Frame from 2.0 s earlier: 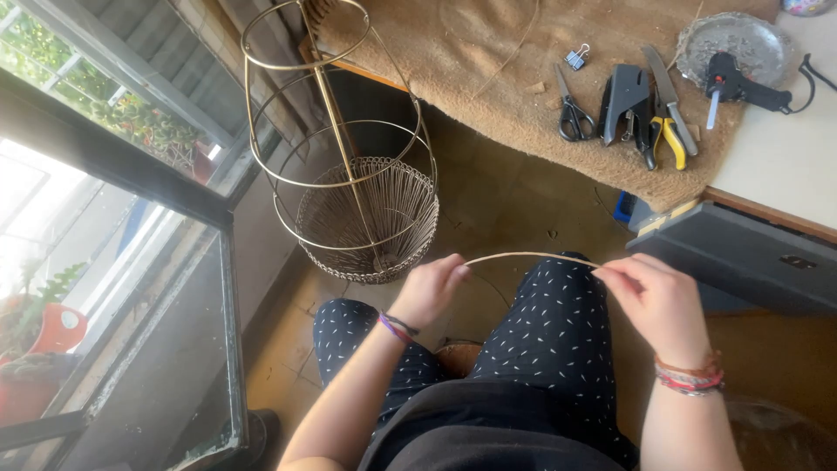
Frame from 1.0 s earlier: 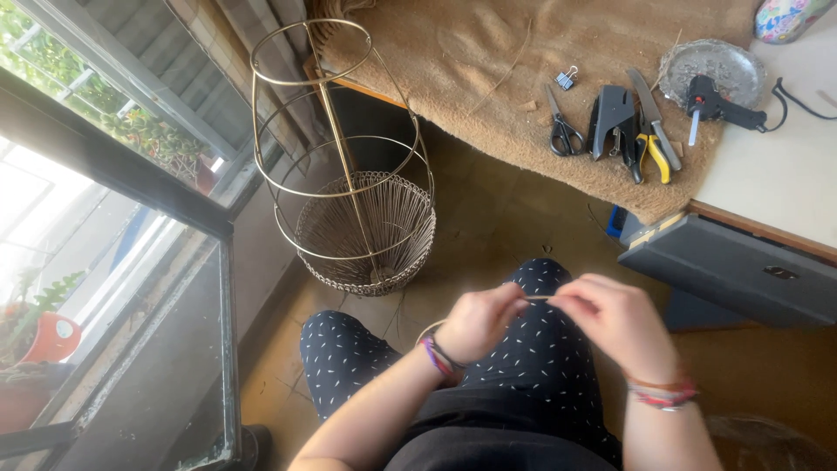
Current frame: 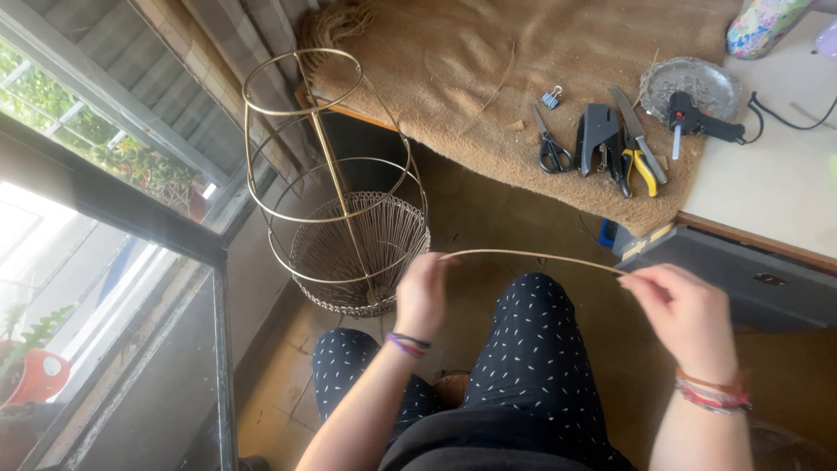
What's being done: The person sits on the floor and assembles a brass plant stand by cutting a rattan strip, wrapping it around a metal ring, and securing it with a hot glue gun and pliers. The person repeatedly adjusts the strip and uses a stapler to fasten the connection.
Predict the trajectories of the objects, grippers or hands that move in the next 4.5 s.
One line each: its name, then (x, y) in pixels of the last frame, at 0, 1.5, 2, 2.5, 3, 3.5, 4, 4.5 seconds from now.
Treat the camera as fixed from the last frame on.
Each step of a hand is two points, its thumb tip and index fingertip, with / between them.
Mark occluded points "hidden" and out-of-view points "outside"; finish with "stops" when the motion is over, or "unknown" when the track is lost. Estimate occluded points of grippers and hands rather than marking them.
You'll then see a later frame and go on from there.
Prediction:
long rattan strip: (530, 254) (523, 275) (454, 254) (531, 286) (532, 293) (452, 259) (543, 279) (542, 267)
left hand: (443, 263)/(456, 262) (502, 294)/(489, 231) (537, 303)/(528, 242) (516, 296)/(511, 243) (516, 288)/(533, 254) (537, 291)/(547, 257) (513, 289)/(526, 283) (497, 277)/(507, 267)
right hand: (622, 281)/(626, 285) (560, 293)/(559, 290) (544, 294)/(544, 298) (544, 298)/(548, 297) (540, 300)/(544, 299) (547, 290)/(552, 288) (566, 285)/(566, 284) (589, 277)/(591, 277)

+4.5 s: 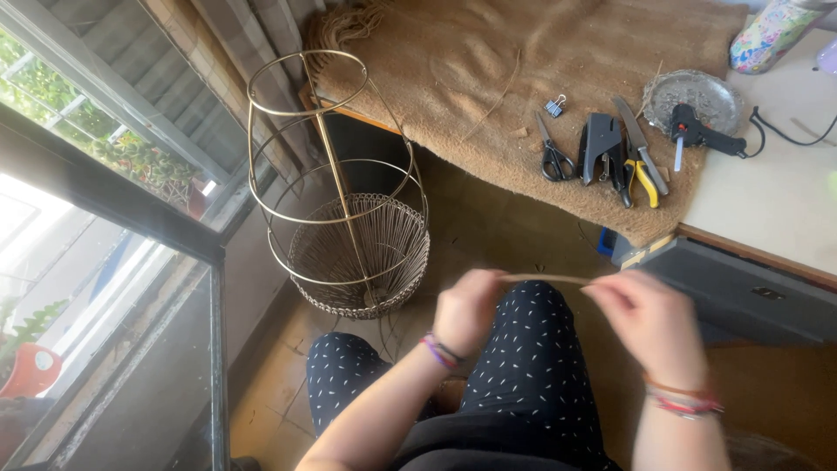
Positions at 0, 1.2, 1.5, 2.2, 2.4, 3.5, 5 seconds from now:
long rattan strip: (543, 277) (527, 210) (555, 269) (533, 219) (451, 266) (554, 209) (611, 231)
black-handled scissors: (552, 154) (552, 154) (552, 154) (552, 154) (552, 154) (552, 154) (665, 243)
left hand: (498, 286)/(508, 276) (455, 273)/(441, 242) (480, 285)/(493, 270) (437, 261)/(441, 251) (540, 278)/(545, 244) (523, 208)/(531, 213) (567, 229)/(575, 231)
right hand: (590, 289)/(592, 288) (635, 295)/(635, 291) (624, 290)/(625, 287) (635, 273)/(641, 275) (561, 277)/(567, 276) (567, 176)/(565, 173) (624, 277)/(622, 266)

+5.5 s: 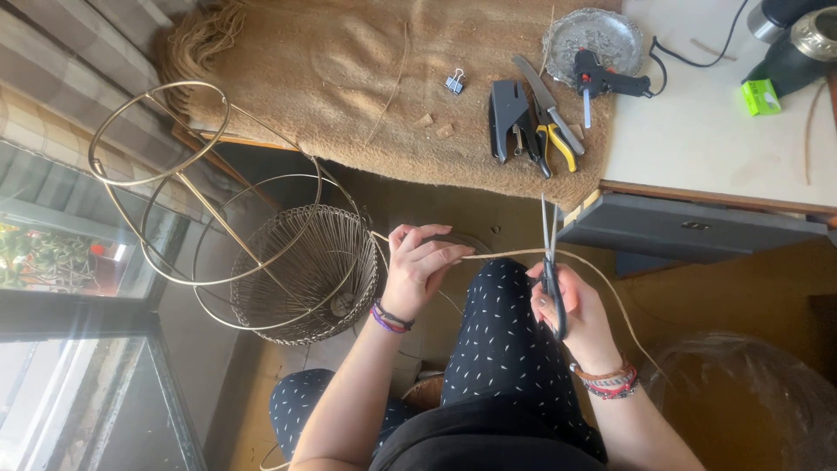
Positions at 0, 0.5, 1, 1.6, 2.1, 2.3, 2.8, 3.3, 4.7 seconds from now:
long rattan strip: (504, 254) (486, 244) (420, 201) (455, 24) outside outside outside outside (232, 14)
black-handled scissors: (551, 272) (536, 273) (470, 176) (398, 130) stops
yellow and black pliers: (553, 140) (553, 140) (553, 140) (553, 140) (528, 147) (539, 159) (535, 63) (422, 105) (385, 137)
left hand: (460, 258)/(470, 252) (454, 259)/(460, 257) (419, 224)/(425, 218) (458, 52)/(467, 42) outside outside outside outside (211, 52)/(226, 29)
right hand: (533, 294)/(531, 276) (510, 293)/(513, 281) (474, 199)/(480, 175) (490, 80)/(496, 64) (530, 158)/(546, 102) (535, 152)/(552, 144) (556, 2)/outside (428, 52)/(389, 12) (375, 103)/(350, 75)

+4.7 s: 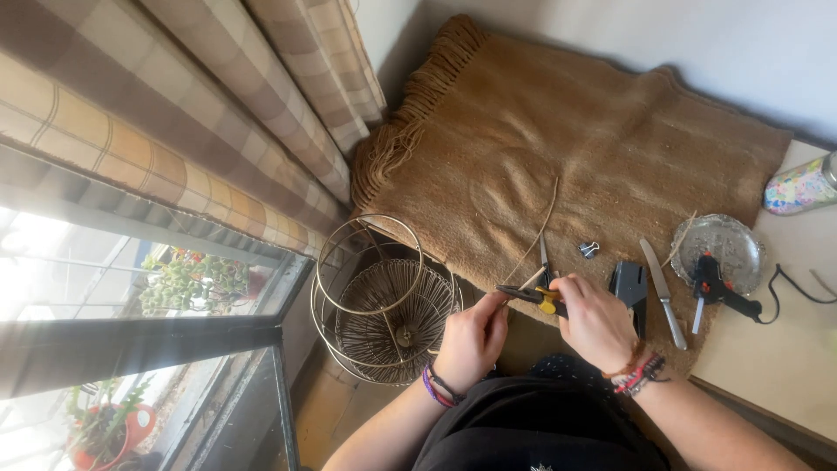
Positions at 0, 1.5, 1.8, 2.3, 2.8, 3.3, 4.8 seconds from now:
long rattan strip: (521, 289) (577, 408) (583, 420) (579, 399) (583, 387) (565, 404) (512, 420)
yellow and black pliers: (547, 301) (575, 371) (578, 369) (573, 356) (590, 347) (569, 371) (533, 386)
left hand: (502, 312)/(513, 297) (569, 417)/(574, 412) (578, 426)/(579, 423) (571, 407)/(575, 401) (585, 391)/(591, 388) (563, 410)/(560, 413) (507, 430)/(513, 419)
right hand: (566, 310)/(555, 289) (591, 394)/(582, 384) (595, 391)/(587, 383) (590, 372)/(584, 368) (604, 365)/(598, 358) (586, 396)/(571, 374) (547, 400)/(533, 388)

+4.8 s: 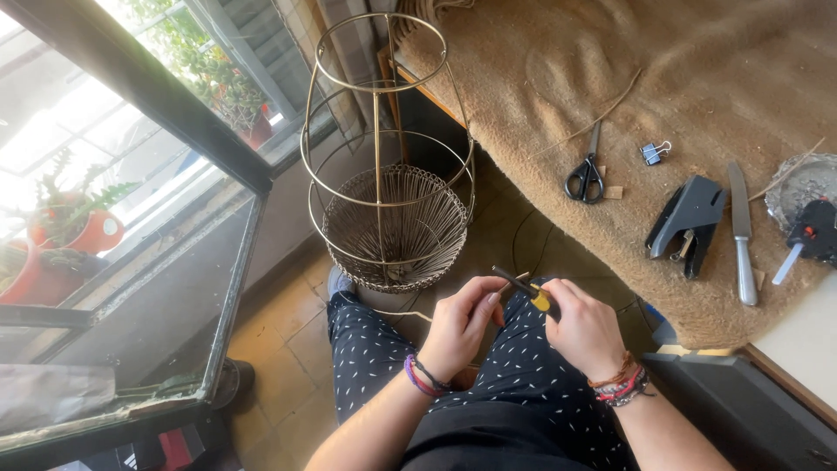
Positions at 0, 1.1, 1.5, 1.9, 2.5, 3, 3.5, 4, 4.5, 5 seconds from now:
long rattan strip: (505, 287) (589, 239) (595, 265) (584, 291) (585, 296) (579, 295) (576, 300) (582, 295) (590, 293) (572, 281)
yellow and black pliers: (540, 300) (639, 204) (638, 216) stops
left hand: (493, 295)/(507, 288) (588, 251)/(596, 250) (591, 280)/(597, 285) (585, 302)/(591, 304) (585, 302)/(578, 282) (575, 300)/(573, 287) (575, 300)/(574, 293) (572, 285)/(583, 298) (588, 295)/(588, 292) (572, 290)/(565, 260)
right hand: (554, 313)/(541, 293) (628, 222)/(653, 194) (603, 249)/(604, 240) (584, 284)/(580, 282) (583, 288)/(578, 287) (584, 286)/(578, 284) (577, 294)/(575, 297) (590, 287)/(592, 295) (593, 286)/(596, 296) (574, 275)/(570, 262)

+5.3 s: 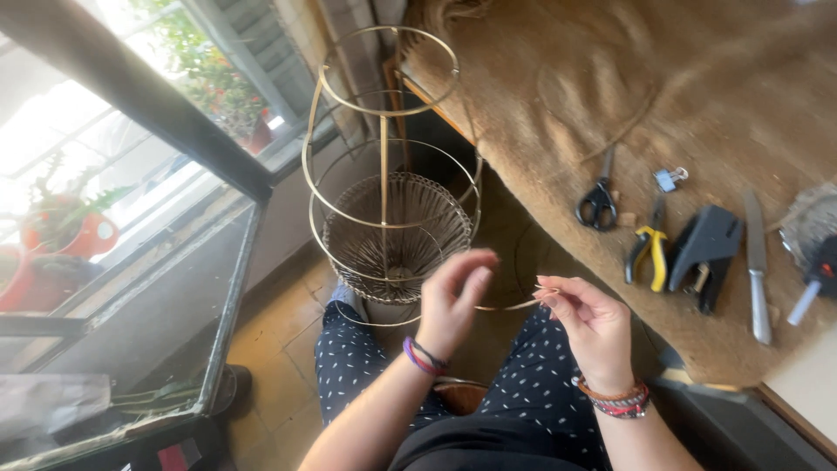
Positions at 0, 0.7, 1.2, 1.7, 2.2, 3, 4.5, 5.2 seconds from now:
long rattan strip: (513, 306) (482, 339) (422, 347) (390, 312) (419, 296) (454, 290) (454, 297) (492, 263)
brass wire stand with woven base: (390, 177) (394, 183) (388, 230) (398, 249) (410, 256) (433, 257) (435, 253) (448, 241)
left hand: (486, 270)/(493, 261) (407, 216)/(418, 229) (406, 296)/(419, 308) (413, 330)/(427, 339) (411, 316)/(417, 296) (454, 302)/(456, 282) (432, 294)/(459, 298) (473, 276)/(473, 277)
right hand: (545, 299)/(542, 280) (523, 276)/(519, 260) (450, 298)/(440, 282) (375, 279)/(375, 277) (404, 273)/(410, 269) (444, 275)/(451, 278) (444, 280)/(454, 285) (524, 259)/(520, 240)

